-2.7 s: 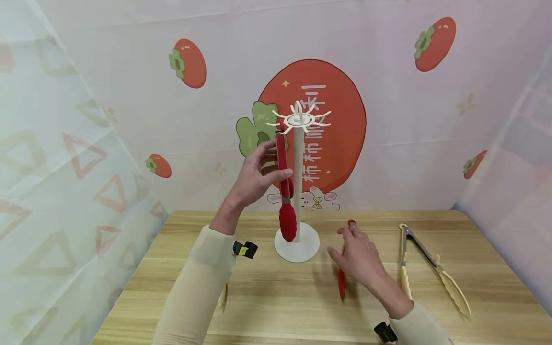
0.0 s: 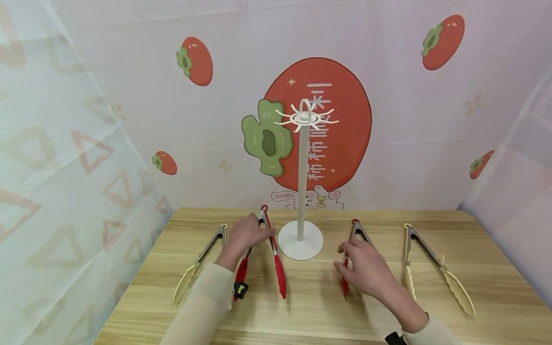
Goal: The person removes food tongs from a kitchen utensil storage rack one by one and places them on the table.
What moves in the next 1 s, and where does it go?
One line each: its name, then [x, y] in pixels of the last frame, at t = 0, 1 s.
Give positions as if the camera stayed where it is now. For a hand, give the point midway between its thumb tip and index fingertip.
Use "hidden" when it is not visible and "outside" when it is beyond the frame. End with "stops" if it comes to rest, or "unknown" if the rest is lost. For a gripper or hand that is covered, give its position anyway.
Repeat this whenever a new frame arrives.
left hand: [263, 233] [264, 245]

